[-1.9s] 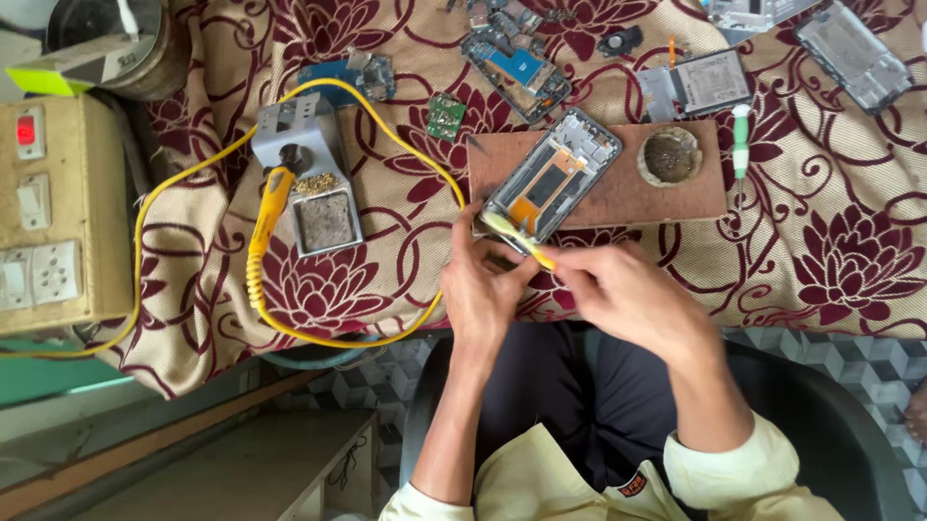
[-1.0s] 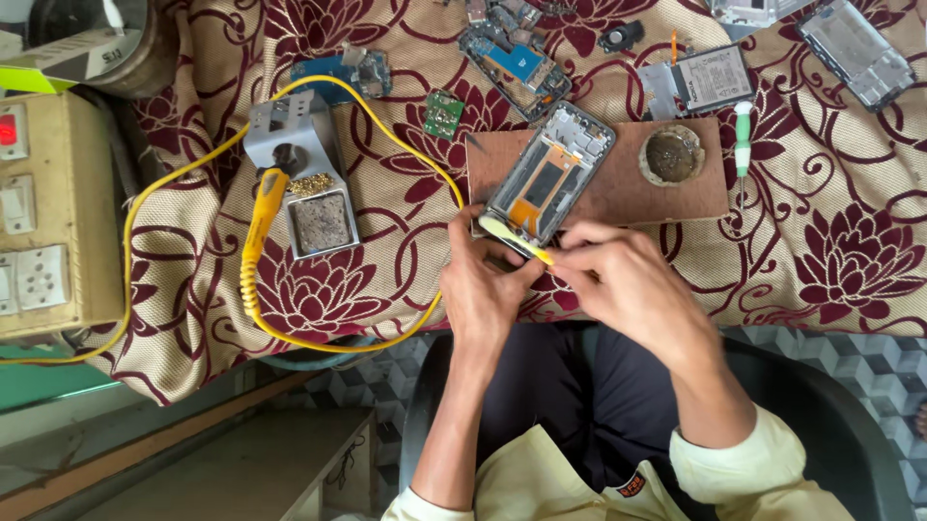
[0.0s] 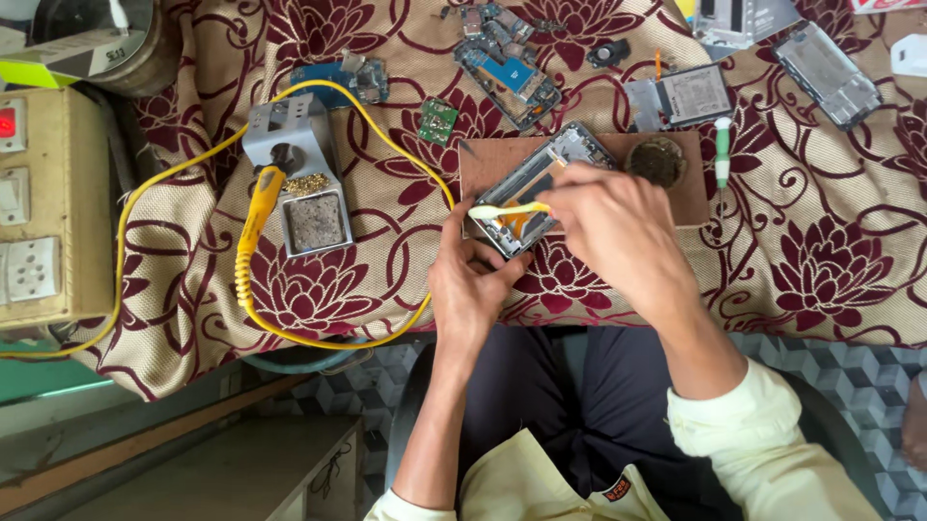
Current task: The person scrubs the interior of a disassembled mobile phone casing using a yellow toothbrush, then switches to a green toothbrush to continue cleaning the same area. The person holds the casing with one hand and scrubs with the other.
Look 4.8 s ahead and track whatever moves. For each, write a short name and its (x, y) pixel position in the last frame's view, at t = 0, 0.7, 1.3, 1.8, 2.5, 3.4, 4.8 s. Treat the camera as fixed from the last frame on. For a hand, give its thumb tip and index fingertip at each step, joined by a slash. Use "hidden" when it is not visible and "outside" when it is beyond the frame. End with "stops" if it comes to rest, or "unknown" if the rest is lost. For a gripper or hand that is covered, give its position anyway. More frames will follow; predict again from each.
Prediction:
yellow toothbrush: (542, 207) (542, 215) (502, 211) (491, 229) (500, 218) (494, 219) (506, 235)
open phone casing with orange flex cable: (545, 188) (538, 184) (527, 176) stops
left hand: (526, 260)/(470, 199) (525, 258)/(470, 204) (523, 253)/(457, 209) stops
right hand: (567, 210)/(544, 195) (531, 213)/(533, 206) (530, 242)/(510, 212) (522, 258)/(500, 224) (535, 249)/(510, 217) (531, 248)/(502, 218) (535, 252)/(503, 227)

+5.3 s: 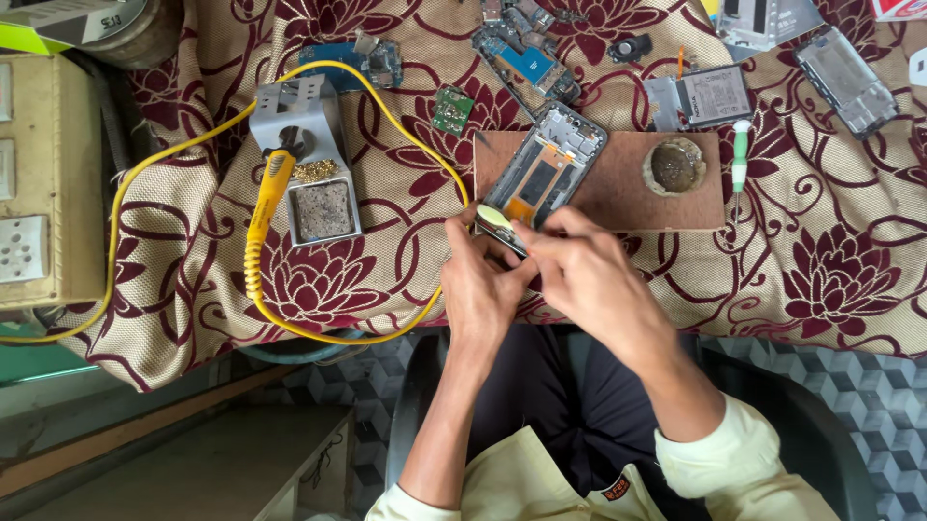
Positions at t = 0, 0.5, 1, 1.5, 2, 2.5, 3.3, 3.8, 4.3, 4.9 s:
yellow toothbrush: (510, 226) (555, 248) (570, 258) (564, 270) (541, 259) (532, 245) (533, 248) (537, 242) (548, 247) (559, 234)
right hand: (549, 260)/(521, 225) (574, 265)/(551, 235) (603, 285)/(568, 254) (574, 298)/(543, 259) (573, 296)/(542, 258) (567, 285)/(536, 248) (545, 264)/(529, 230) (551, 253)/(542, 253) (548, 257)/(555, 256) (573, 244)/(580, 245)

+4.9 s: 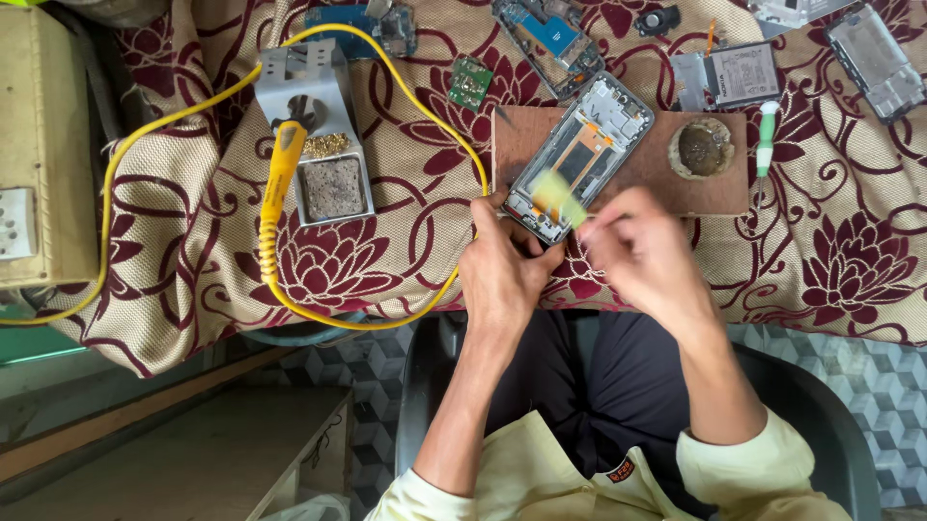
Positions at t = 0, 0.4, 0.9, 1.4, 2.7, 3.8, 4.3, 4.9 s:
yellow toothbrush: (579, 217) (602, 229) (575, 231) (553, 237) (568, 229) (574, 242) (597, 260) (555, 227)
right hand: (594, 229)/(601, 230) (607, 246)/(599, 224) (595, 246)/(582, 213) (578, 247)/(556, 215) (584, 240)/(558, 215) (594, 260)/(566, 233) (612, 274)/(587, 249) (578, 246)/(556, 217)

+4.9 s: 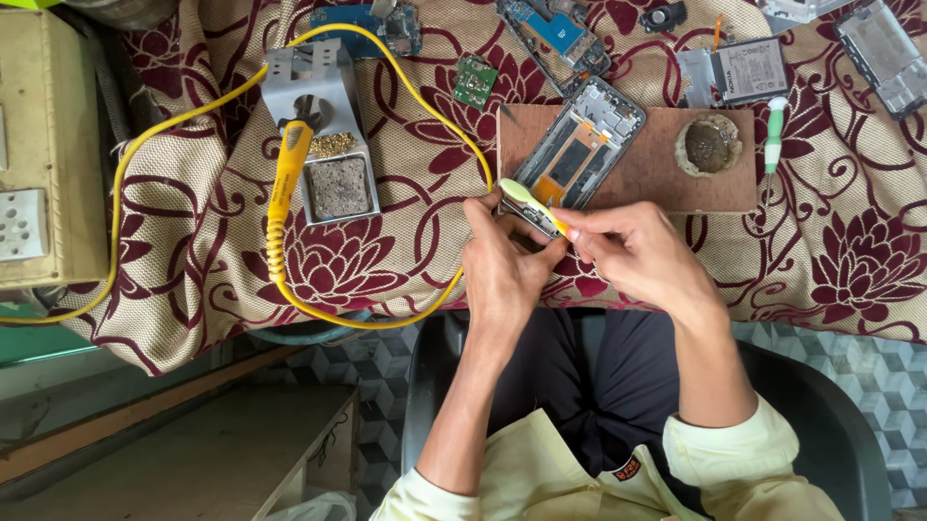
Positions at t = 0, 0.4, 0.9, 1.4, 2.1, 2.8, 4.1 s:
yellow toothbrush: (559, 224) (568, 234) (576, 235) (570, 229) (575, 223) (668, 146) (668, 146)
small green and white screwdriver: (773, 140) (773, 140) (773, 140) (773, 140) (773, 140) (788, 146) (591, 212)
right hand: (583, 243)/(560, 214) (594, 253)/(564, 223) (591, 249)/(560, 221) (595, 244)/(567, 213) (598, 243)/(568, 210) (784, 193)/(787, 174) (577, 206)/(577, 198)

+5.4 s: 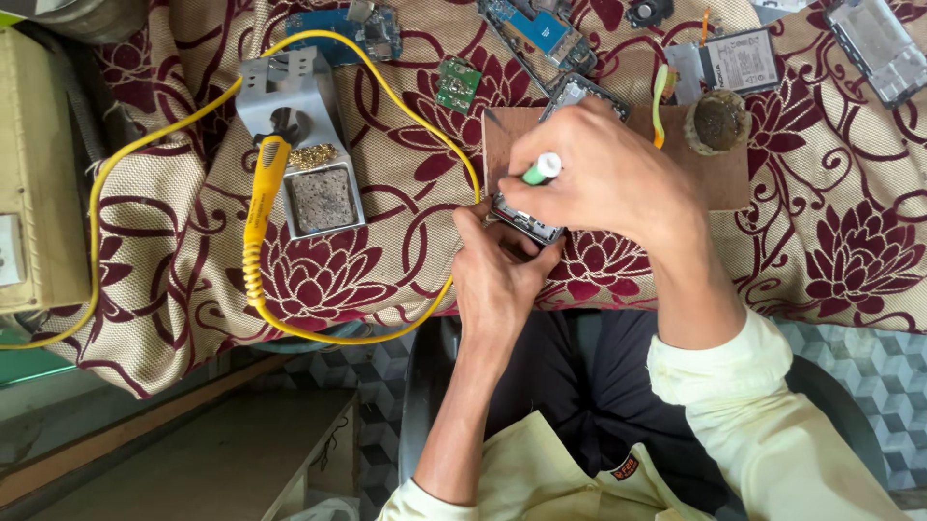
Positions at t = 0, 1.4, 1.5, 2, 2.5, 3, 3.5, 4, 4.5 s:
open phone casing with orange flex cable: (558, 162) (567, 156) (565, 159) (561, 142) (577, 140) (578, 148) (564, 154) (576, 168) (592, 166)
small green and white screwdriver: (537, 172) hidden hidden hidden hidden hidden (529, 230) (845, 187) (854, 172)
left hand: (557, 242)/(490, 215) (560, 244)/(493, 218) (564, 242)/(495, 228) (538, 232)/(481, 212) (562, 248)/(489, 215) (512, 232)/(483, 207) (538, 242)/(486, 204) (579, 252)/(492, 200) (587, 248)/(510, 199)
right hand: (513, 192)/(522, 181) (531, 195)/(534, 181) (501, 188)/(506, 163) (480, 196)/(486, 190) (507, 194)/(504, 179) (529, 268)/(522, 242) (540, 255)/(536, 231) (845, 207)/(855, 190) (678, 197)/(710, 184)

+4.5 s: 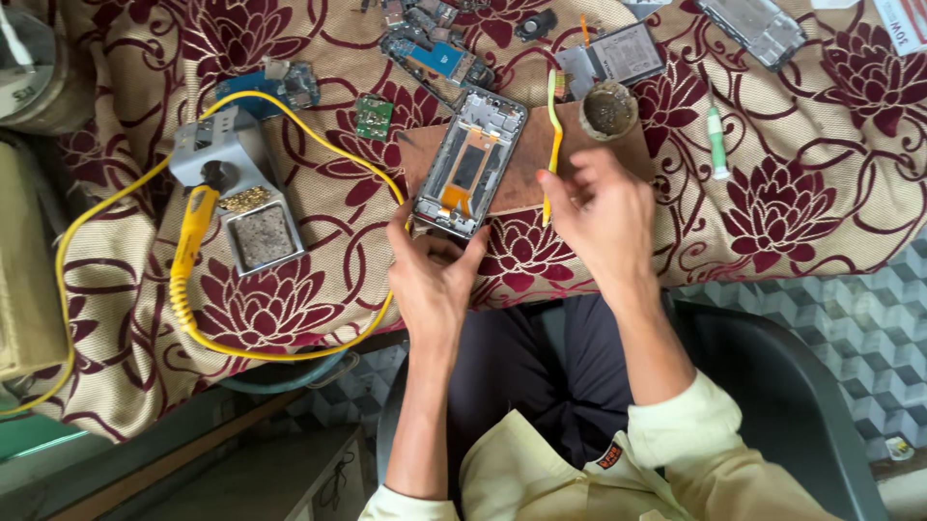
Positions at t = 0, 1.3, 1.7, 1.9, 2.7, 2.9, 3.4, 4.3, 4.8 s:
yellow toothbrush: (556, 145) (485, 223) (488, 218) (487, 223) (496, 210) (501, 196) (495, 201) (523, 174) (526, 169)
right hand: (555, 177)/(580, 162) (496, 234)/(472, 214) (500, 232)/(474, 209) (495, 240)/(471, 215) (494, 225)/(474, 201) (501, 214)/(483, 191) (499, 201)/(481, 179) (532, 183)/(516, 160) (530, 177)/(515, 153)

